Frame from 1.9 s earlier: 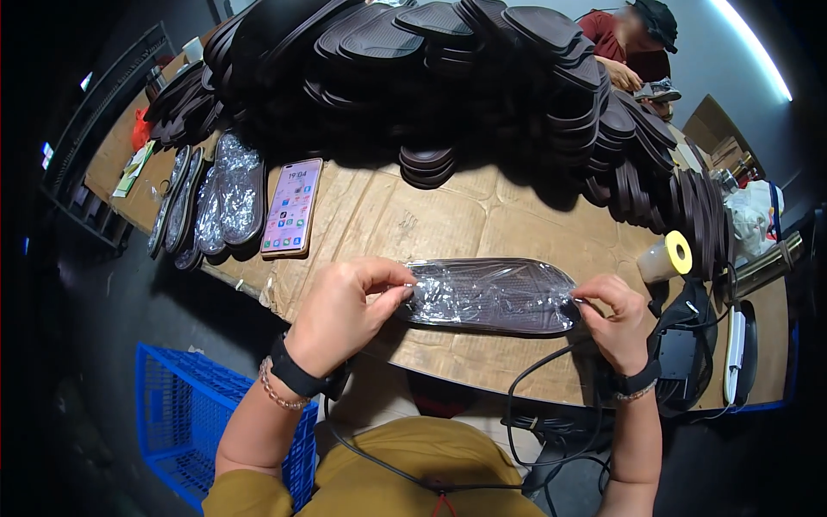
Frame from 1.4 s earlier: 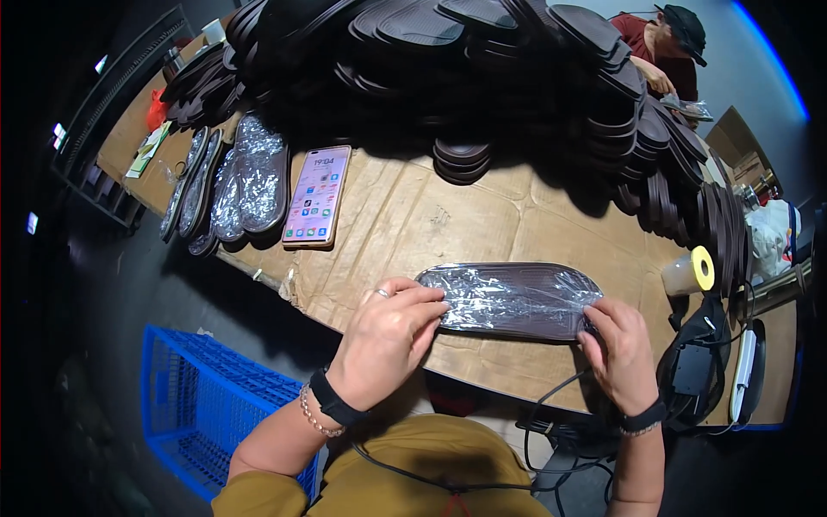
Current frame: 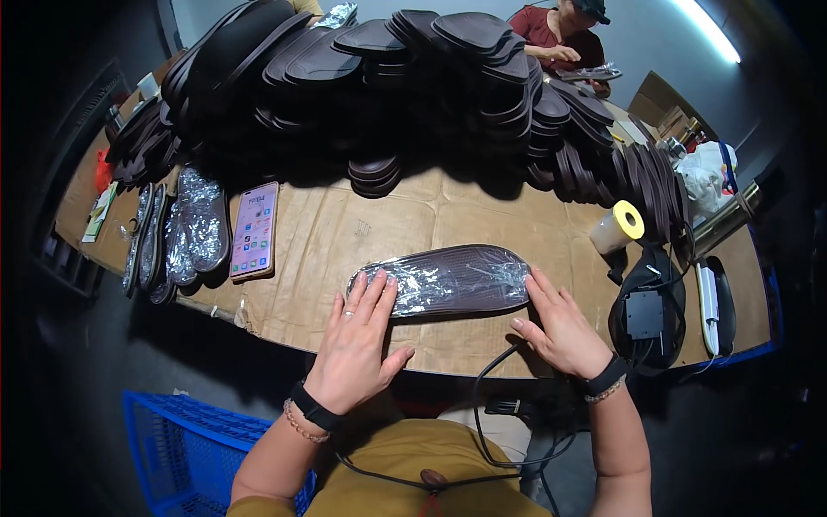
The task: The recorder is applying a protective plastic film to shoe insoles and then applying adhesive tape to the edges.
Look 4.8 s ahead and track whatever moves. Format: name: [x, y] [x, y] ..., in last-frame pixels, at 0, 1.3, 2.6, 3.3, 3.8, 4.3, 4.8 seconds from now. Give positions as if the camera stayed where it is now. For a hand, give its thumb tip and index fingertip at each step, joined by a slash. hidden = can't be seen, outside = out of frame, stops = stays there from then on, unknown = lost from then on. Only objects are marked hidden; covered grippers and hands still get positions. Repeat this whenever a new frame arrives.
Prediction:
film-covered brown insole: [442, 282] [441, 299] [448, 298] [433, 291] [451, 295] [183, 210] [186, 217]
left hand: [404, 350]/[389, 281] [386, 341]/[359, 287] [425, 359]/[415, 289] [453, 351]/[458, 289] [419, 323]/[403, 261] [197, 272]/[147, 280] [214, 250]/[178, 242]
right hand: [514, 322]/[531, 277] [486, 321]/[522, 271] [497, 349]/[528, 284] [504, 348]/[526, 275] [507, 343]/[513, 282] [478, 355]/[470, 305] [495, 364]/[493, 320]

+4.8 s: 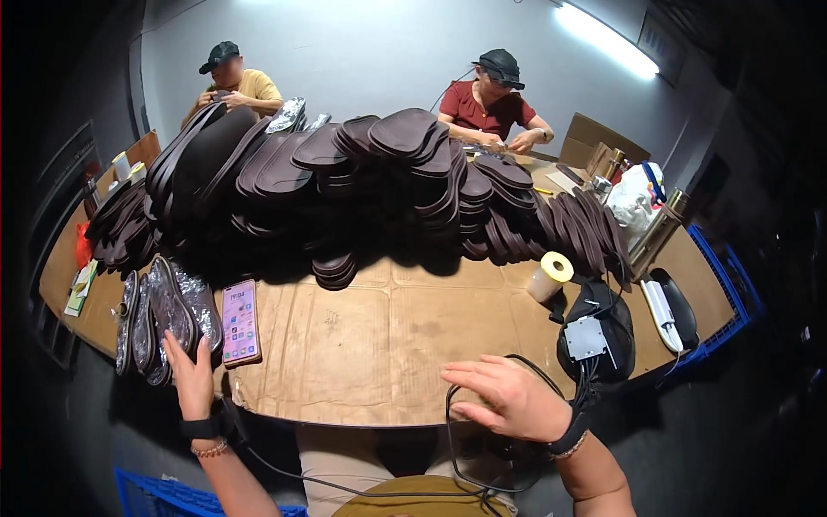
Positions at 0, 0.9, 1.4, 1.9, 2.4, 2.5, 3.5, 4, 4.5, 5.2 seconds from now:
film-covered brown insole: [172, 308] [173, 315] [173, 315] [173, 315] [175, 306] [176, 305] [364, 361] [373, 357] [382, 379] [380, 377]
plain brown insole: hidden hidden [408, 129] [489, 197] [403, 344] [403, 344] [445, 318] [425, 316] stops
left hand: [201, 340]/[166, 331] [364, 406]/[362, 382] [346, 396]/[350, 384] [357, 401]/[358, 389] [207, 322]/[155, 341] [206, 326]/[157, 340] [354, 432]/[309, 379] [355, 429]/[319, 378] [355, 453]/[327, 390] [341, 447]/[361, 399]
right hand: [456, 410]/[448, 377] [534, 461]/[512, 439] [383, 151]/[393, 151] [546, 305]/[546, 272] [442, 408]/[434, 390] [440, 409]/[432, 390] [471, 401]/[472, 370] [371, 460]/[353, 403] [384, 444]/[378, 393] [410, 375]/[420, 334]

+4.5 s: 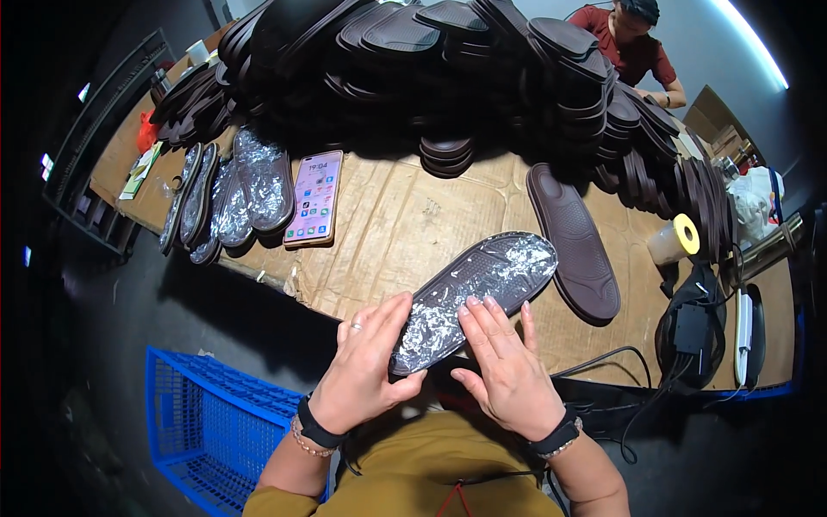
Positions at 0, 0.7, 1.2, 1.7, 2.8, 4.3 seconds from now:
film-covered brown insole: [473, 295] [470, 291] [462, 274] [443, 285] [454, 301] [458, 306]
left hand: [415, 375]/[405, 294] [400, 364]/[444, 313] [371, 353]/[416, 292] [361, 347]/[402, 294] [379, 352]/[418, 297] [382, 358]/[419, 305]
right hand: [452, 373]/[466, 311] [508, 298]/[530, 253] [553, 268]/[561, 220] [522, 290]/[504, 233] [448, 349]/[428, 318] [451, 356]/[422, 316]

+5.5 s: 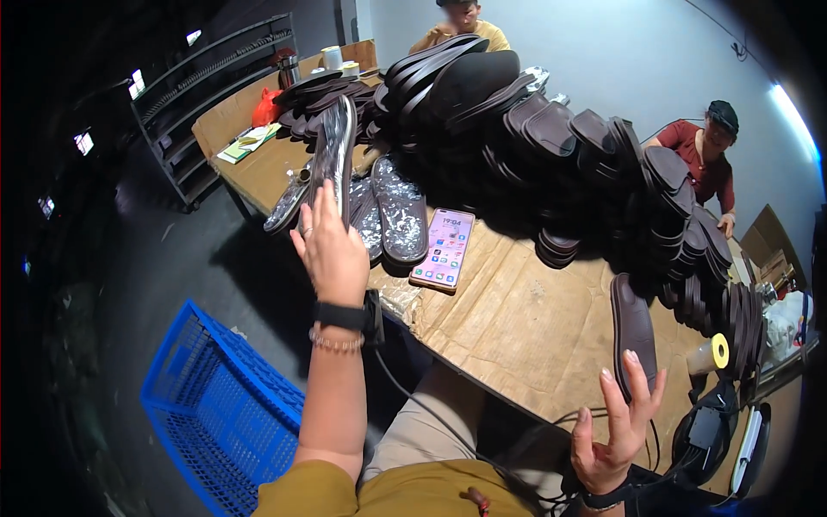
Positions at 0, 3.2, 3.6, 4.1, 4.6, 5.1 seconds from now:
film-covered brown insole: [335, 155] [368, 201] stops
yellow tape roll with clear film: [708, 355] [675, 376] [653, 424] [658, 441] stops
left hand: [345, 230]/[326, 184] outside outside unknown
right hand: [587, 416]/[604, 373] [682, 393]/[692, 380] [659, 426]/[670, 418] [661, 445]/[672, 440] [663, 449]/[672, 440] [672, 444]/[673, 439]

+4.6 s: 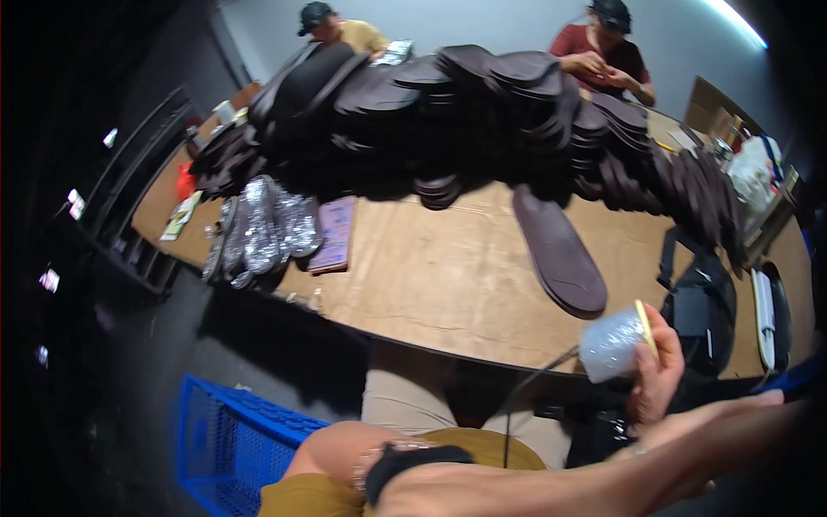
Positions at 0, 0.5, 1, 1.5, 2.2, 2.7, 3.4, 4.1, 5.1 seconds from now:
plain brown insole: [560, 252] [560, 252] [547, 242] [552, 253] [522, 317] [483, 295] [500, 278] [510, 312] [493, 317]
yellow tape roll with clear film: [618, 341] [625, 338] [661, 351] [618, 361] [579, 375] [550, 389] [529, 403] [518, 391] [504, 410]
right hand: [635, 346]/[644, 333] [645, 337]/[647, 331] [678, 353]/[686, 351] [632, 353]/[642, 345] [584, 371]/[595, 352] [545, 383]/[564, 359] [532, 406]/[537, 382] [508, 392]/[528, 372] [489, 434]/[521, 400]

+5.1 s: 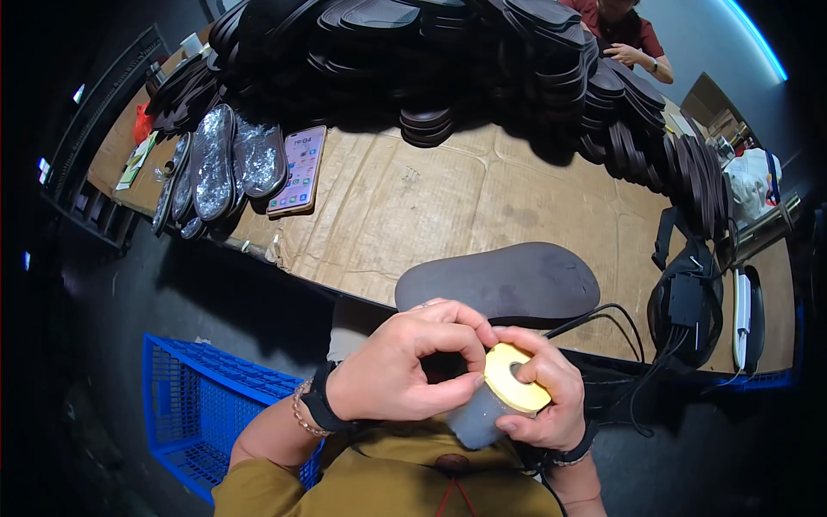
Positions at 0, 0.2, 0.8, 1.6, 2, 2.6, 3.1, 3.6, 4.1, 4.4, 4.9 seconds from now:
plain brown insole: [498, 284] [498, 284] [498, 284] [510, 307] [503, 302] [495, 290] [489, 285] [492, 286] [493, 282] [501, 277] [491, 278]
yellow tape roll with clear film: [499, 393] [498, 401] [514, 408] [526, 396] [511, 392] [515, 376] [517, 369] [534, 365] [581, 362] [579, 361] [569, 362]
left hand: [471, 381]/[471, 375] [466, 390]/[464, 388] [483, 385]/[485, 384] [443, 324]/[473, 278] [447, 320]/[465, 284] [439, 317]/[462, 289] [466, 314]/[465, 299] [460, 312]/[472, 283] [506, 304]/[539, 271] [501, 304]/[532, 274] [524, 312]/[526, 299]
right hand: [483, 420]/[517, 381] [480, 430]/[517, 387] [515, 407]/[514, 356] [525, 391]/[524, 348] [508, 391]/[508, 340] [511, 371]/[514, 319] [510, 370]/[512, 318] [534, 370]/[534, 312] [587, 356]/[582, 307] [577, 361]/[576, 308] [565, 368]/[563, 309]

